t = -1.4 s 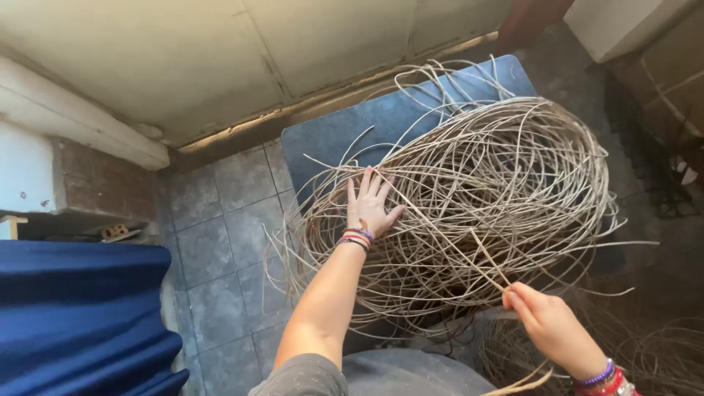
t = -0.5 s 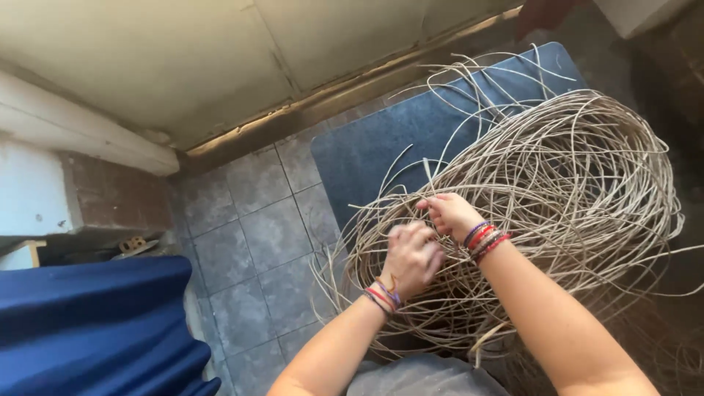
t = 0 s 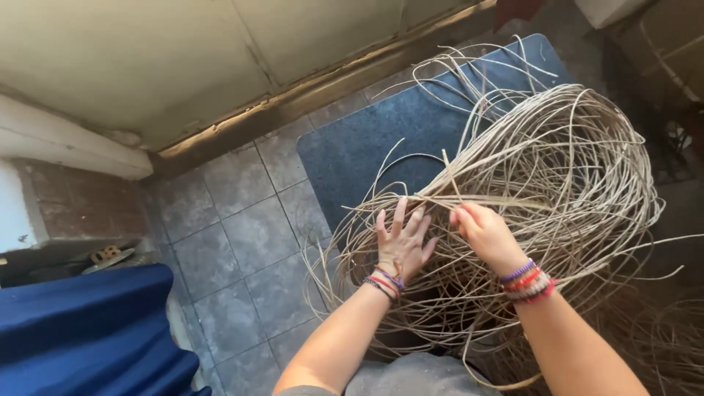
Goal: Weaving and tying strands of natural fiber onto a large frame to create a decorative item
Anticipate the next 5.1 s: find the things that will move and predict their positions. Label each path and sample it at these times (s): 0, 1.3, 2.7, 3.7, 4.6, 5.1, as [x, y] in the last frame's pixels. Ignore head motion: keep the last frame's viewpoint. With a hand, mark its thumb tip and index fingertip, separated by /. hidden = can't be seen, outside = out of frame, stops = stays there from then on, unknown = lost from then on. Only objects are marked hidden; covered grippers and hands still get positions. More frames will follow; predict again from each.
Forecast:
single tan fiber strand: [458, 201] [466, 223] [502, 241] outside outside outside
left hand: [436, 238]/[429, 218] [418, 168]/[414, 168] [499, 240]/[472, 240] outside outside outside
right hand: [458, 212]/[452, 227] [482, 241]/[475, 246] [507, 261]/[484, 267] outside outside outside

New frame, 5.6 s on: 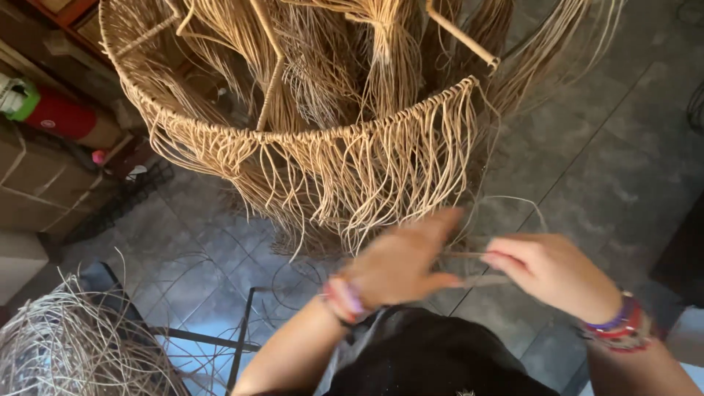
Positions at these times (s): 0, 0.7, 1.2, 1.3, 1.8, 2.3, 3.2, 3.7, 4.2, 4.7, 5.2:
single tan fiber strand: [471, 255] [482, 189] [493, 162] [486, 162] [487, 157] [486, 141] [435, 93] [487, 111] [484, 96] [494, 90] [497, 104]
left hand: [463, 285]/[461, 211] [463, 206]/[449, 215] [476, 186]/[467, 189] [441, 209]/[448, 197] [465, 180]/[462, 185] [466, 154]/[459, 157] [500, 114]/[458, 99] [499, 139]/[507, 144] [484, 78]/[468, 86] [551, 100]/[506, 94] [495, 93]/[470, 86]
right hand: [488, 261]/[494, 266] [501, 188]/[502, 189] [518, 149]/[516, 153] [525, 136]/[526, 144] [518, 139]/[517, 143] [520, 123]/[519, 134] [459, 80]/[451, 80] [507, 121]/[488, 93] [502, 98]/[489, 93] [495, 113]/[495, 109] [494, 104]/[488, 99]

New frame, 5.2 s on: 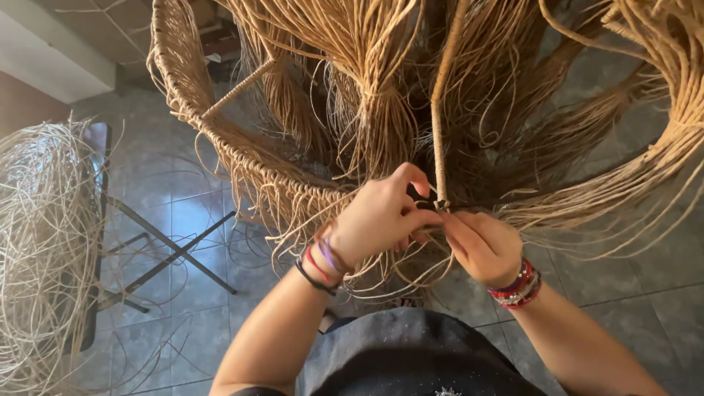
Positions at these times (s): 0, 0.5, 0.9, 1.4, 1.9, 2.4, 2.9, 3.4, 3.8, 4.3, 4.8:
single tan fiber strand: [440, 225] [432, 207] [433, 231] [429, 234] [430, 235] [434, 233] [439, 243] [435, 238] [430, 226] [422, 230] [421, 223]
left hand: [437, 217]/[425, 192] [392, 225]/[400, 218] [401, 288]/[382, 285] [410, 221]/[412, 214] [416, 220]/[430, 200] [377, 223]/[393, 204] [319, 216]/[332, 206] [347, 221]/[330, 201] [387, 181]/[416, 218] [344, 125]/[362, 161] [413, 263]/[434, 288]
right hand: [445, 223]/[440, 215] [440, 230]/[436, 224] [443, 232]/[442, 227] [433, 240]/[425, 246] [429, 242]/[428, 254] [437, 237]/[433, 242] [446, 246]/[441, 250] [438, 247]/[436, 249] [450, 241]/[446, 232] [440, 252]/[427, 258] [435, 277]/[423, 263]

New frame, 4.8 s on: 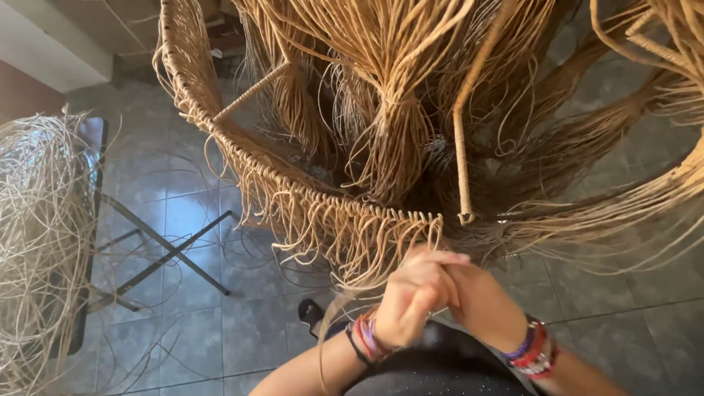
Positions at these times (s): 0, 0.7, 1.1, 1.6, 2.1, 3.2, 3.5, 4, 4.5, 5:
single tan fiber strand: [436, 236] [405, 235] [410, 219] hidden hidden hidden hidden hidden hidden hidden
large round frame with fiber fringe: [398, 108] [388, 114] [370, 100] [284, 76] [271, 63] [270, 54] [271, 54] [275, 56] [278, 57] [282, 58]
left hand: [430, 279]/[449, 305] [407, 283]/[410, 293] [344, 276]/[381, 266] [230, 196]/[244, 195] [239, 146]/[231, 114] [239, 143]/[230, 120] [243, 145]/[234, 120] [250, 149]/[241, 132] [251, 152]/[242, 144] [250, 150]/[241, 145]
right hand: [445, 290]/[433, 276] [429, 226]/[446, 224] [429, 223]/[426, 192] [292, 252]/[287, 226] [238, 227]/[257, 179] [243, 222]/[263, 178] [244, 225]/[264, 185] [252, 227]/[269, 189] [252, 229]/[269, 187] [250, 231]/[276, 187]

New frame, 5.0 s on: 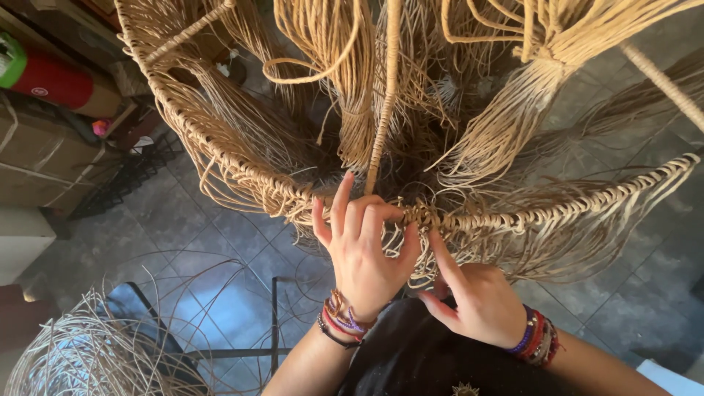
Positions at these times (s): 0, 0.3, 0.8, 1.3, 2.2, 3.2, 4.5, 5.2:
large round frame with fiber fringe: [412, 99] [414, 98] [414, 98] [414, 94] [427, 94] [440, 89] [454, 99] [462, 97]
left hand: [410, 221]/[399, 221] [408, 221]/[399, 221] [406, 221]/[398, 220] [464, 224]/[458, 215] [455, 227]/[449, 223] [508, 221]/[499, 223] [497, 224]/[492, 225] [563, 214]/[556, 208]
right hand: [421, 296]/[432, 237] [425, 297]/[442, 237] [430, 295]/[456, 238] [437, 295]/[460, 239] [449, 292]/[479, 236] [468, 298]/[495, 238] [507, 289]/[544, 232] [517, 292]/[540, 228]

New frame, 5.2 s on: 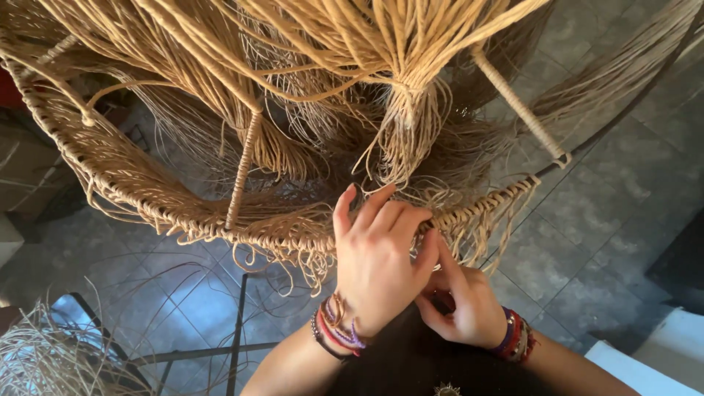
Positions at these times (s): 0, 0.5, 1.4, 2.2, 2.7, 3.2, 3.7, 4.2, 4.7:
large round frame with fiber fringe: [347, 108] [349, 105] [355, 109] [364, 105] [370, 103] [372, 105] [372, 105] [376, 101] [375, 97]
left hand: [432, 228]/[428, 222] [430, 228]/[423, 225] [423, 231]/[419, 229] [481, 217]/[472, 204] [470, 207]/[468, 212] [468, 213]/[464, 215] [466, 215]/[462, 217] [466, 215]/[464, 217] [531, 186]/[511, 186]
right hand: [419, 297]/[435, 235] [435, 291]/[446, 236] [450, 288]/[470, 226] [460, 282]/[478, 221] [473, 272]/[493, 211] [483, 270]/[507, 207] [484, 266]/[505, 208] [495, 264]/[504, 208] [529, 169]/[525, 164]

